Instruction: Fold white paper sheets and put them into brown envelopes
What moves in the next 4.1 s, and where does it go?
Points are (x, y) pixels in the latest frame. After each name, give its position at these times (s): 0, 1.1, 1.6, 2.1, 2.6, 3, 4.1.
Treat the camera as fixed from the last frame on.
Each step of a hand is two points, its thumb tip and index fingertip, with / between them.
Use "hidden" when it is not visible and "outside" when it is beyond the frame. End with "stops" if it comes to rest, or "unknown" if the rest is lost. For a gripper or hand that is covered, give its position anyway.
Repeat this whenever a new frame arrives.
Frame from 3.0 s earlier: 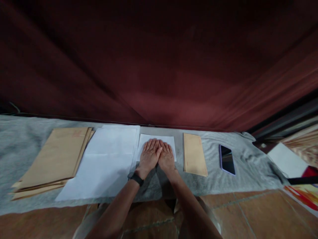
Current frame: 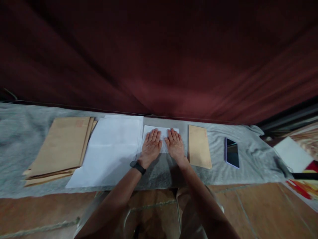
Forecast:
folded white paper sheet: (161, 140) (161, 139) (161, 140) (161, 139) (161, 139) (162, 139) (165, 132)
left hand: (160, 142)/(160, 132) (159, 140)/(158, 131) (158, 140)/(154, 130) (158, 140)/(153, 130) (161, 144)/(160, 134) (160, 145)/(157, 134) (156, 135)/(158, 127)
right hand: (166, 139)/(169, 131) (161, 140)/(162, 132) (169, 139)/(173, 131) (174, 138)/(178, 130) (165, 143)/(167, 134) (175, 141)/(179, 134) (183, 134)/(178, 134)

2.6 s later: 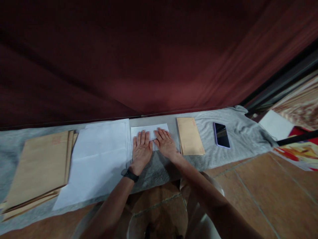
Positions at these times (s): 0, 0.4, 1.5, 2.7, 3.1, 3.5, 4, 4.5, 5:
folded white paper sheet: (151, 138) (151, 138) (150, 130) (155, 143) stops
left hand: (150, 143)/(148, 133) (150, 143)/(145, 134) (141, 134)/(142, 126) (140, 147)/(138, 136) (139, 149)/(138, 138) (151, 150)/(151, 139) (154, 149)/(149, 139) (153, 149)/(146, 139) (153, 150)/(146, 140)
right hand: (155, 141)/(155, 132) (164, 137)/(168, 129) (170, 128)/(165, 129) (173, 138)/(173, 130) (154, 145)/(154, 137) (155, 146)/(155, 137) (158, 145)/(156, 136) (164, 141)/(166, 133) (162, 140)/(163, 131)

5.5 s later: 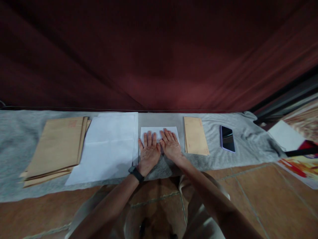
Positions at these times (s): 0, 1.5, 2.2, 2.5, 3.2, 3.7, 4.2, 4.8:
right hand: (162, 141)/(161, 132) (160, 145)/(160, 135) (167, 142)/(169, 133) (167, 143)/(170, 133) (164, 142)/(165, 133) (161, 144)/(161, 135) (162, 143)/(164, 133) (164, 144)/(164, 134)

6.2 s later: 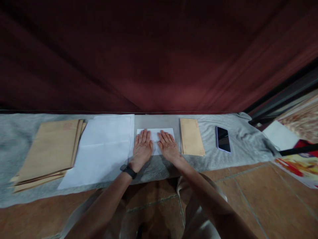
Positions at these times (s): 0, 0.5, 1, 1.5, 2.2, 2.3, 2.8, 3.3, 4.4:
left hand: (150, 142)/(149, 132) (177, 162)/(179, 150) (170, 153)/(173, 144) (155, 145)/(154, 135) (153, 145)/(152, 134) (152, 145)/(151, 134) (155, 139)/(154, 130) (153, 140)/(152, 130) (153, 145)/(153, 133)

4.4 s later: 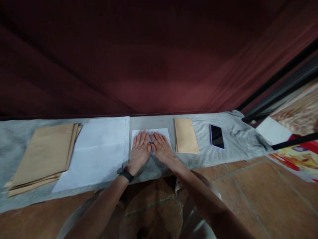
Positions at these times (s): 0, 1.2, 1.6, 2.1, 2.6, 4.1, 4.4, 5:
folded white paper sheet: (151, 142) (151, 142) (152, 142) (152, 140) (155, 134) (151, 147) stops
left hand: (148, 145)/(148, 134) (148, 146)/(145, 135) (148, 146)/(145, 136) (151, 144)/(147, 136) (152, 145)/(155, 135) (142, 155)/(146, 151) (144, 157)/(147, 151) (142, 157)/(143, 157)
right hand: (153, 145)/(152, 136) (167, 139)/(170, 134) (168, 138)/(169, 138) (165, 136)/(167, 133) (165, 135)/(162, 134) (166, 155)/(160, 149) (163, 152)/(161, 151) (163, 151)/(166, 155)

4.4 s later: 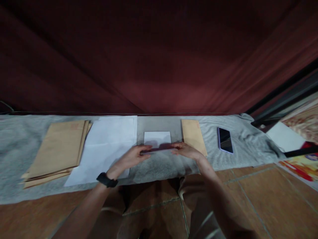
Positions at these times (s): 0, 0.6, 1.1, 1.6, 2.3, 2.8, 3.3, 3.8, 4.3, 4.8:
left hand: (151, 157)/(154, 151) (150, 157)/(150, 157) (148, 142)/(143, 150) (146, 141)/(144, 144) (147, 142)/(145, 141) (147, 142)/(144, 137) (158, 143)/(157, 136) (157, 146)/(153, 136) (156, 147)/(149, 137) (153, 148)/(150, 137)
right hand: (171, 153)/(168, 152) (170, 152)/(173, 156) (169, 144)/(171, 150) (169, 144)/(169, 148) (170, 146)/(171, 148) (158, 145)/(156, 138) (158, 149)/(157, 139) (162, 147)/(165, 137) (165, 146)/(171, 137) (156, 149)/(157, 140)

